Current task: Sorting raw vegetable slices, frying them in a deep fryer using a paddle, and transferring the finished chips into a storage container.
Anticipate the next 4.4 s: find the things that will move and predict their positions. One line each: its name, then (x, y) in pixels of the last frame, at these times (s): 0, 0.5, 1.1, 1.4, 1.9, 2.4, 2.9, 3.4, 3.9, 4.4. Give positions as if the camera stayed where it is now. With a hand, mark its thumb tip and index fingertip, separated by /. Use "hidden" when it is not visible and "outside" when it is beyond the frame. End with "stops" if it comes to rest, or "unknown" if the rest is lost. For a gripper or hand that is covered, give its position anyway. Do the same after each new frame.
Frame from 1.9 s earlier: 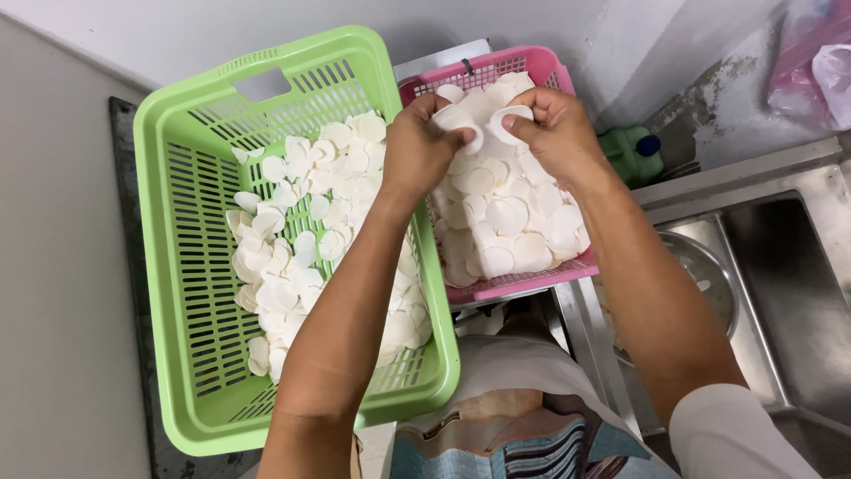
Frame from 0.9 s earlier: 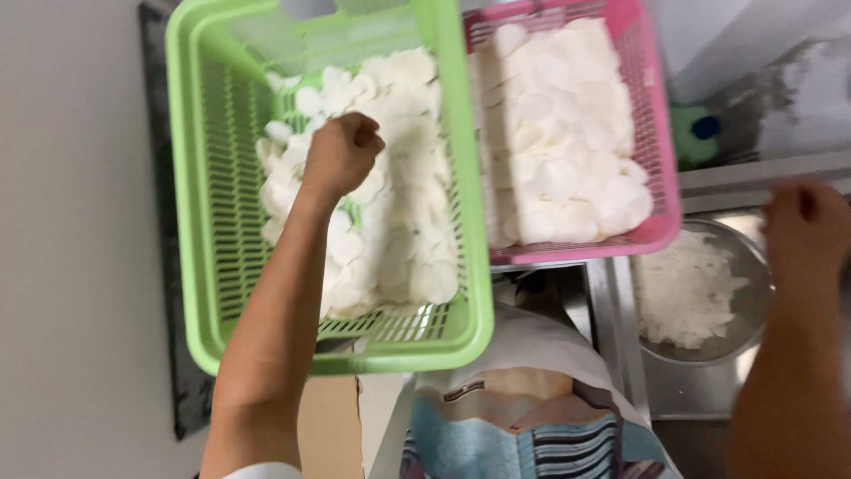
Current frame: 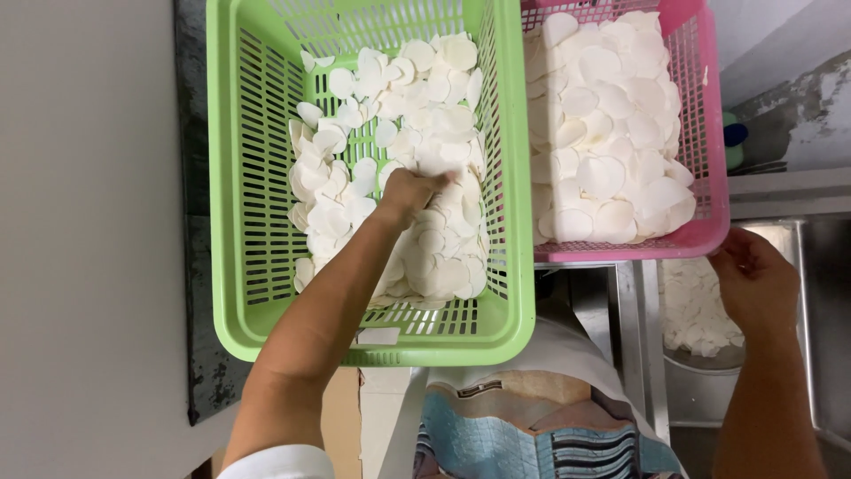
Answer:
small bunch of raw white slices: hidden (447, 125) (559, 115) (590, 97) (619, 73) (640, 70) (647, 81) (650, 86) (605, 92) hidden
left hand: (455, 175)/(441, 183) (452, 144)/(439, 148) (577, 95)/(564, 81) (595, 105)/(570, 75) (593, 79)/(565, 78) (556, 80)/(570, 68) (561, 92)/(566, 77) (617, 101)/(622, 78) (588, 99)/(577, 102) (442, 157)/(444, 151)
right hand: (711, 250)/(720, 232) (729, 247)/(740, 231) (589, 112)/(595, 86) (614, 104)/(632, 66) (622, 74)/(652, 51) (646, 58)/(644, 54) (633, 86)/(669, 66) (620, 95)/(642, 63) (592, 104)/(587, 101) (642, 118)/(668, 175)

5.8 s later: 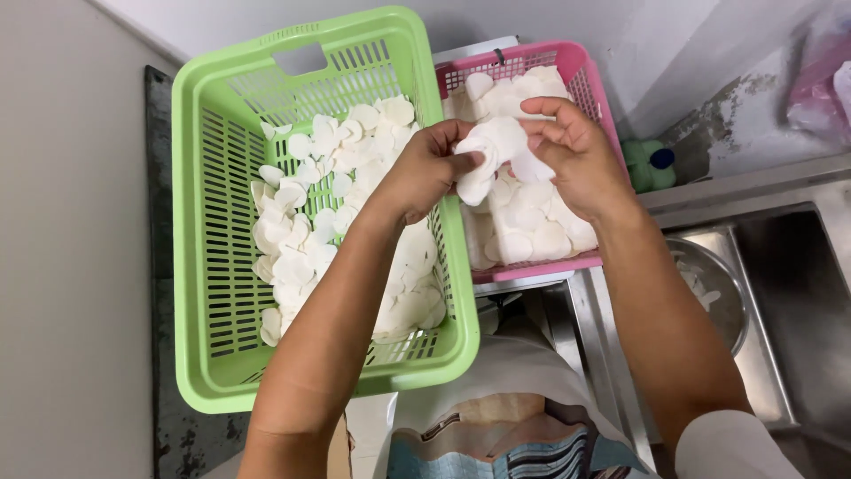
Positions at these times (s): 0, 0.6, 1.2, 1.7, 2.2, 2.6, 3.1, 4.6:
small bunch of raw white slices: (495, 154) (518, 142) (495, 144) (492, 151) (494, 163) (513, 163) hidden hidden
left hand: (486, 155)/(489, 140) (516, 138)/(515, 125) (493, 138)/(495, 121) (483, 155)/(498, 134) (500, 155)/(498, 136) (500, 168)/(503, 134) (400, 209)/(392, 209) (455, 168)/(449, 146)
right hand: (535, 138)/(533, 111) (540, 131)/(542, 116) (538, 129)/(545, 114) (547, 119)/(546, 111) (532, 138)/(560, 110) (531, 146)/(530, 135) (523, 185)/(534, 152) (495, 165)/(502, 154)

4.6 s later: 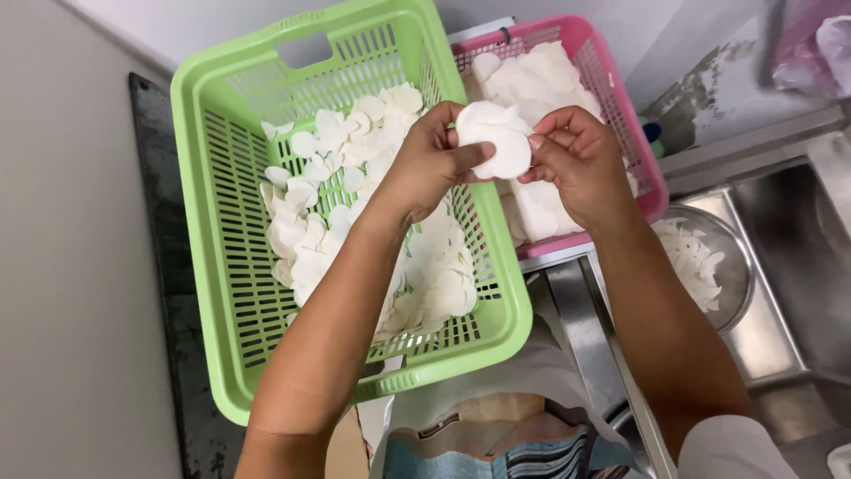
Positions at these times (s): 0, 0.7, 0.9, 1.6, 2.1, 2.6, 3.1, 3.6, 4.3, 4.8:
large handful of raw white slices: (495, 140) (505, 88) (491, 92) (519, 99) (517, 108) (531, 113) (513, 114) (515, 115) (532, 110) (516, 98)
left hand: (495, 144)/(483, 124) (526, 99)/(480, 83) (517, 97)/(478, 84) (559, 126)/(507, 74) (533, 119)/(499, 91) (562, 129)/(527, 95) (518, 125)/(498, 105) (527, 124)/(501, 104) (553, 114)/(527, 95) (537, 100)/(508, 95)
right hand: (530, 139)/(534, 128) (548, 107)/(568, 65) (498, 169)/(504, 163) (541, 108)/(545, 106) (580, 75)/(557, 89) (557, 101)/(560, 103) (598, 75)/(604, 108) (592, 79)/(598, 101) (552, 130)/(555, 99) (515, 171)/(517, 172)

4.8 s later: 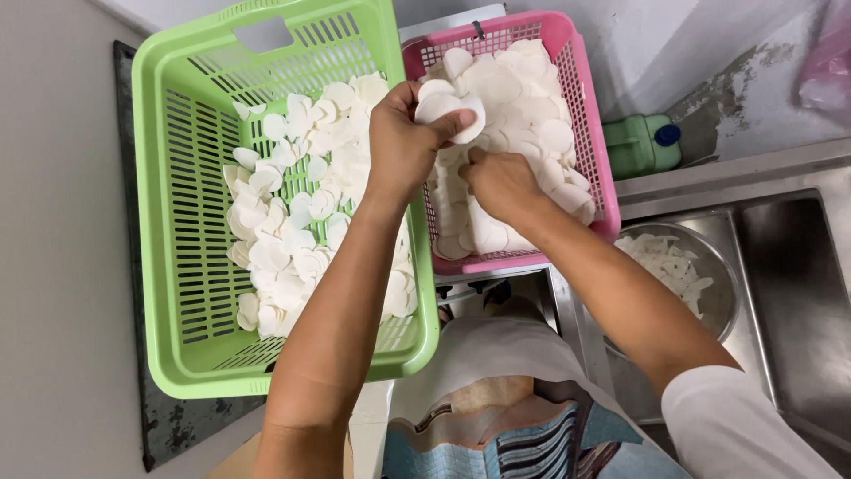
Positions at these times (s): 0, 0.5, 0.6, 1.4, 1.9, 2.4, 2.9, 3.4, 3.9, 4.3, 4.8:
large handful of raw white slices: (449, 110) (467, 124) (494, 127) (486, 146) hidden hidden hidden hidden hidden hidden hidden
left hand: (471, 114)/(442, 106) (493, 130)/(463, 111) (492, 109)/(490, 107) (507, 151)/(463, 165) (478, 186)/(491, 132) (338, 389)/(347, 358) outside outside outside outside outside
right hand: (469, 177)/(474, 177) (526, 141)/(518, 137) (516, 148)/(525, 137) (751, 189)/(727, 208) (728, 237)/(710, 251) (719, 280)/(729, 276) (465, 383)/(459, 379) (374, 425)/(373, 410) (316, 432)/(321, 430) (311, 442)/(322, 431) outside/(36, 359)

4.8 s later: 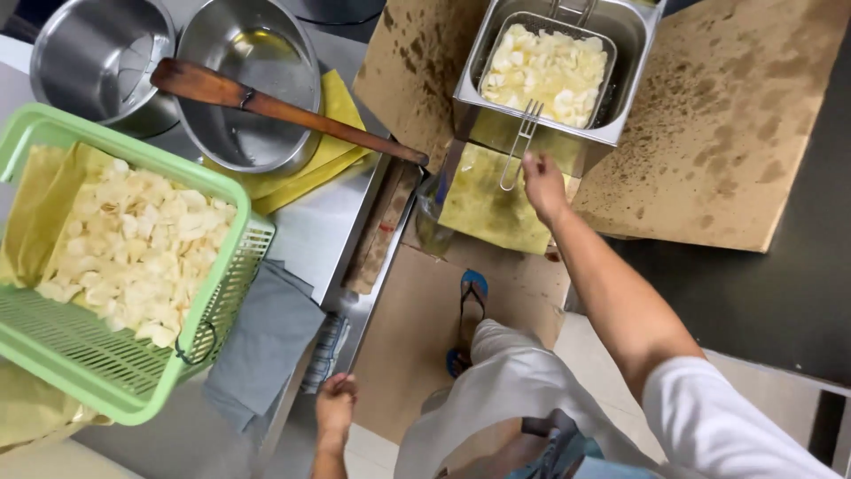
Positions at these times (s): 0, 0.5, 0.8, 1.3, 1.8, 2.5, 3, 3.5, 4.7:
long wooden-handled metal skimmer: (259, 104) (259, 104) (259, 104) (259, 106) (290, 104) (679, 189) (646, 159) (621, 158) (651, 127)
left hand: (354, 378)/(347, 373) (376, 340)/(372, 337) (363, 281)/(364, 280) (349, 260)/(350, 251) (358, 263)/(362, 256) (486, 228)/(487, 225) (514, 190)/(500, 183) (505, 196)/(513, 193) (502, 193)/(512, 193)
right hand: (527, 151)/(539, 150) (513, 136)/(511, 151) (509, 144)/(510, 162) (368, 161)/(383, 114) (367, 211)/(364, 205) (784, 394)/(811, 343) (713, 327)/(729, 296) (665, 327)/(690, 294) (720, 319)/(746, 275)

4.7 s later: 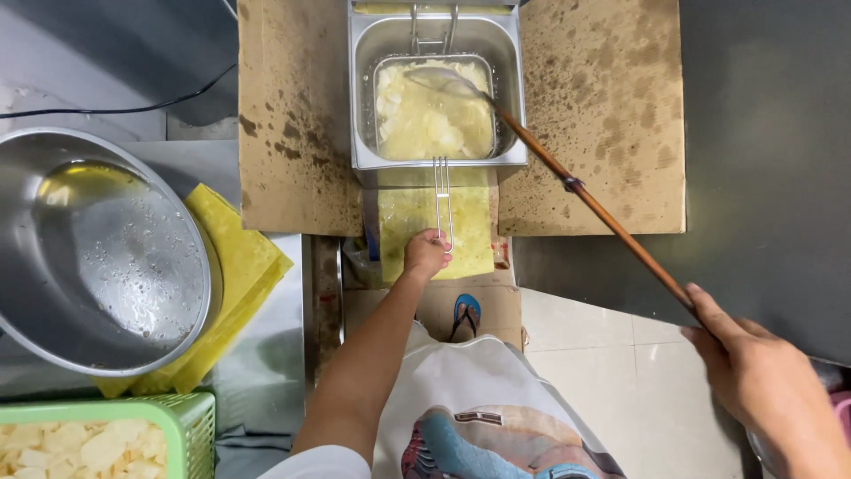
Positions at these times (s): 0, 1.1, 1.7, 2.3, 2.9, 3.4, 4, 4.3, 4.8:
long wooden-handled metal skimmer: (578, 190) (529, 184) (545, 194) (519, 210) (545, 207) (577, 209) (543, 183) (555, 199) (585, 196)
right hand: (693, 339)/(695, 285) (619, 310)/(620, 264) (619, 331)/(624, 286) (587, 358)/(594, 310) (625, 359)/(631, 308) (690, 357)/(683, 298) (632, 303)/(629, 260) (659, 328)/(653, 277) (704, 340)/(701, 284)

